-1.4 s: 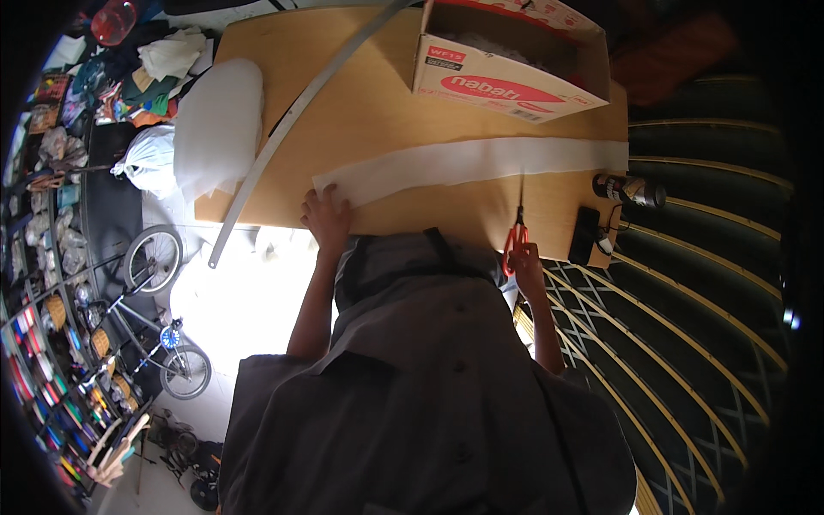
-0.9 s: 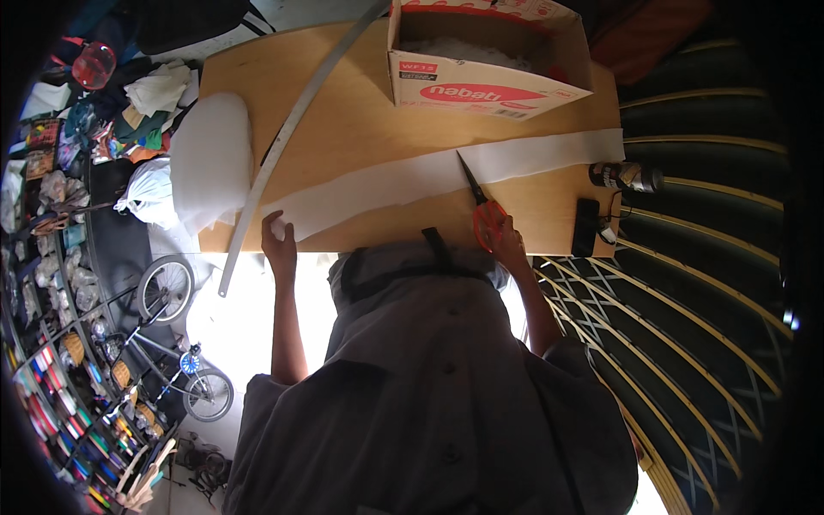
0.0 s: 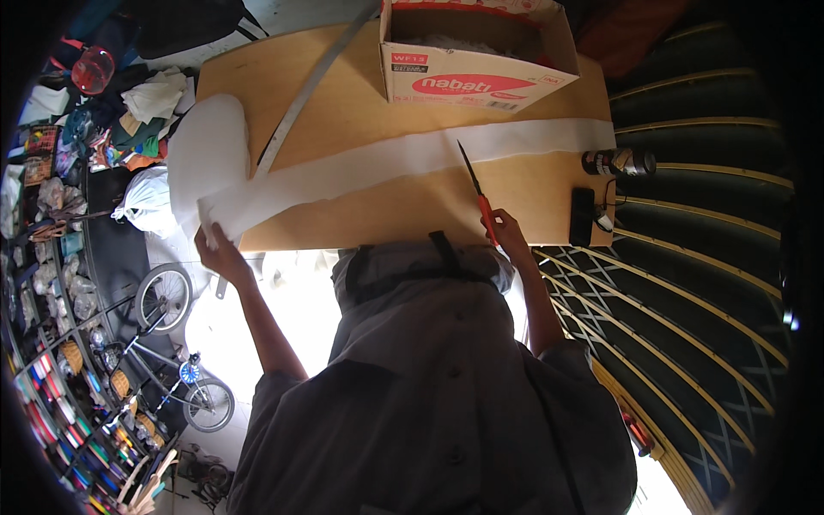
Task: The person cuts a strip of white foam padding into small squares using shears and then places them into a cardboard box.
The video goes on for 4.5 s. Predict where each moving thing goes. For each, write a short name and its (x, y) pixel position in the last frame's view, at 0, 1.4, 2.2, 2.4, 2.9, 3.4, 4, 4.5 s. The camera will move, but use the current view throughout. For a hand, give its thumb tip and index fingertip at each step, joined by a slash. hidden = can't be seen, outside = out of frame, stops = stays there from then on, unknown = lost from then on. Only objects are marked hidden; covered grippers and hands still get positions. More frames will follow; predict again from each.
white foam strip: (415, 154) (460, 149) (456, 154) (456, 153) (463, 157) (459, 156) (457, 160) (451, 161)
orange-handled shears: (482, 198) (498, 215) (489, 211) stops
left hand: (213, 225)/(208, 222) (362, 180)/(353, 158) (357, 177)/(352, 171) (359, 182)/(356, 175) (370, 193)/(363, 184) (347, 207)/(320, 197) (318, 208)/(309, 210) (360, 174)/(351, 172)
right hand: (484, 218)/(485, 219) (507, 235)/(512, 215) (495, 231)/(505, 209) (490, 224)/(501, 210) (406, 180)/(421, 174) (408, 168)/(415, 152) (401, 178)/(412, 170) (401, 171)/(405, 169)

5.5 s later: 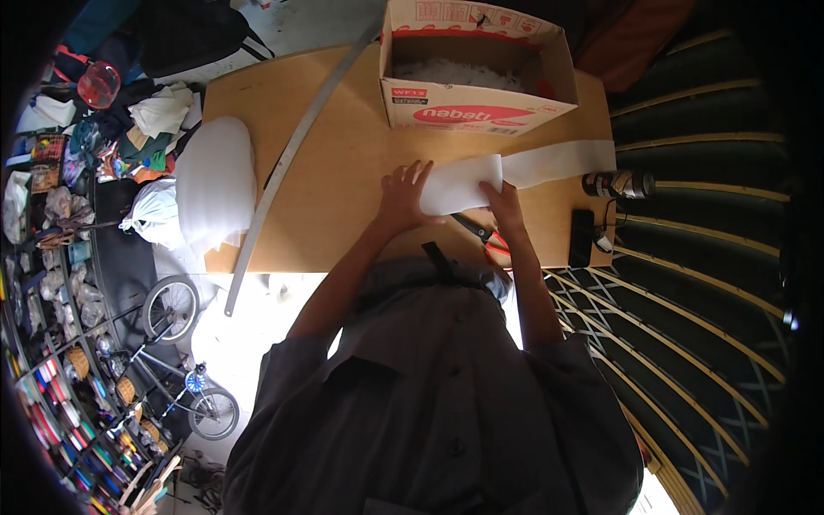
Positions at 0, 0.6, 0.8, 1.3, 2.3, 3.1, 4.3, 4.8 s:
white foam strip: (479, 179) (467, 181) (449, 171) (442, 184) (412, 189) (427, 176) (475, 172) (482, 171)
left hand: (439, 206)/(430, 164) (406, 217)/(405, 169) (395, 219)/(388, 171) (388, 228)/(370, 184) (335, 193)/(332, 198) (384, 178)/(383, 170) (416, 194)/(396, 177) (422, 197)/(428, 177)
right hand: (481, 182)/(478, 181) (471, 181)/(475, 182) (455, 168)/(461, 170) (447, 185)/(457, 181) (414, 194)/(416, 190) (418, 174)/(402, 180) (433, 196)/(434, 177) (504, 175)/(501, 182)

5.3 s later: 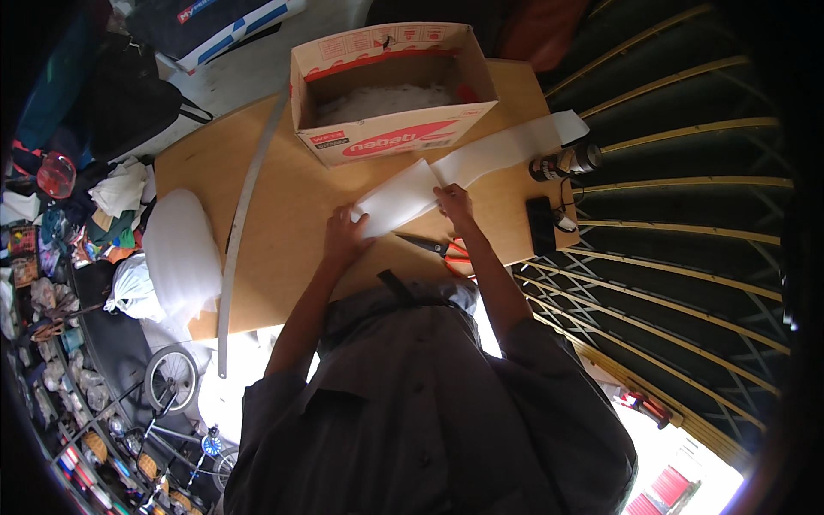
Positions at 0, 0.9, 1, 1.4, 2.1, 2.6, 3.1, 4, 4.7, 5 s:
white foam strip: (412, 189) (387, 208) (380, 210) (357, 214) (391, 198) (400, 191) (405, 202) (397, 206) (367, 212) (385, 203)
left hand: (374, 241)/(366, 217) (326, 226)/(319, 229) (319, 226)/(312, 227) (340, 215)/(330, 215) (354, 232)/(337, 225) (382, 244)/(365, 204) (370, 254)/(369, 214) (342, 245)/(325, 214) (317, 216)/(304, 217) (388, 212)/(363, 193)
right hand: (433, 189)/(440, 194) (409, 213)/(415, 196) (400, 217)/(407, 199) (365, 238)/(368, 216) (368, 230)/(372, 229) (380, 225)/(380, 224) (415, 206)/(418, 208) (412, 213)/(417, 202) (393, 223)/(387, 215) (380, 251)/(377, 219)

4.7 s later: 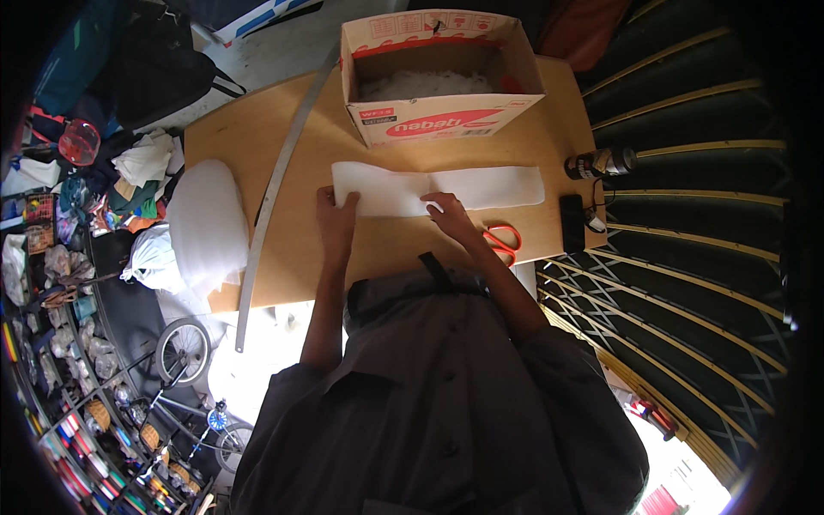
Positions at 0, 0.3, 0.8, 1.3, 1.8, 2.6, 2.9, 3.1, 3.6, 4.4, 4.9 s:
white foam strip: (404, 193) (424, 186) (468, 189) (447, 180) (459, 189) (411, 197) (423, 184) (448, 180) (441, 179) (423, 224) (402, 245)
left hand: (355, 193)/(341, 192) (429, 194)/(405, 173) (432, 194)/(423, 170) (421, 209)/(420, 186) (429, 209)/(424, 184) (378, 211)/(361, 211) (416, 199)/(399, 190) (454, 197)/(447, 181) (461, 196)/(460, 184) (416, 241)/(400, 206) (394, 241)/(376, 226)
right hand: (428, 208)/(423, 199) (414, 234)/(413, 202) (434, 206)/(434, 196) (440, 204)/(445, 202) (452, 211)/(471, 207) (450, 203)/(453, 187) (442, 209)/(445, 190) (453, 201)/(454, 189) (458, 192)/(471, 186) (438, 235)/(432, 214) (411, 239)/(414, 220)

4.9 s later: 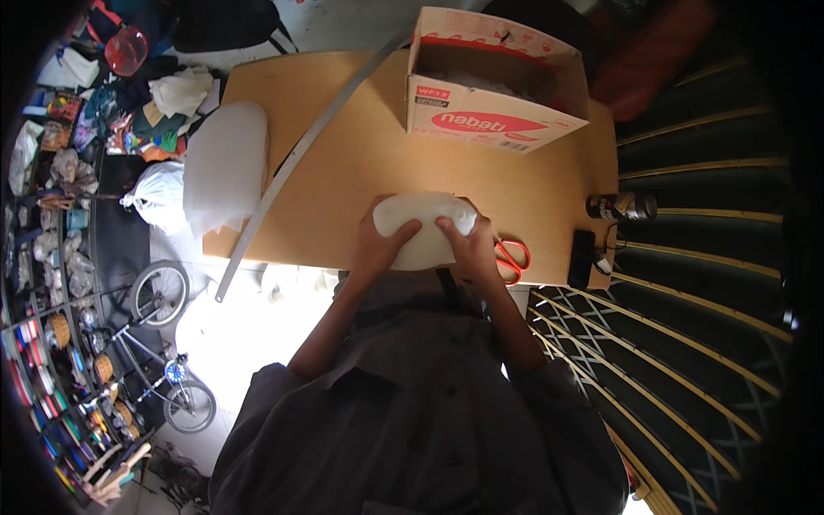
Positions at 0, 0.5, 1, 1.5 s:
white foam strip: (424, 227) (426, 233) (423, 224) (394, 246)
left hand: (418, 219)/(403, 201) (423, 243)/(411, 224) (415, 231)/(404, 211) (381, 257)/(362, 233)
right hand: (434, 222)/(441, 206) (430, 234)/(440, 215) (426, 236)/(430, 222) (400, 260)/(410, 231)

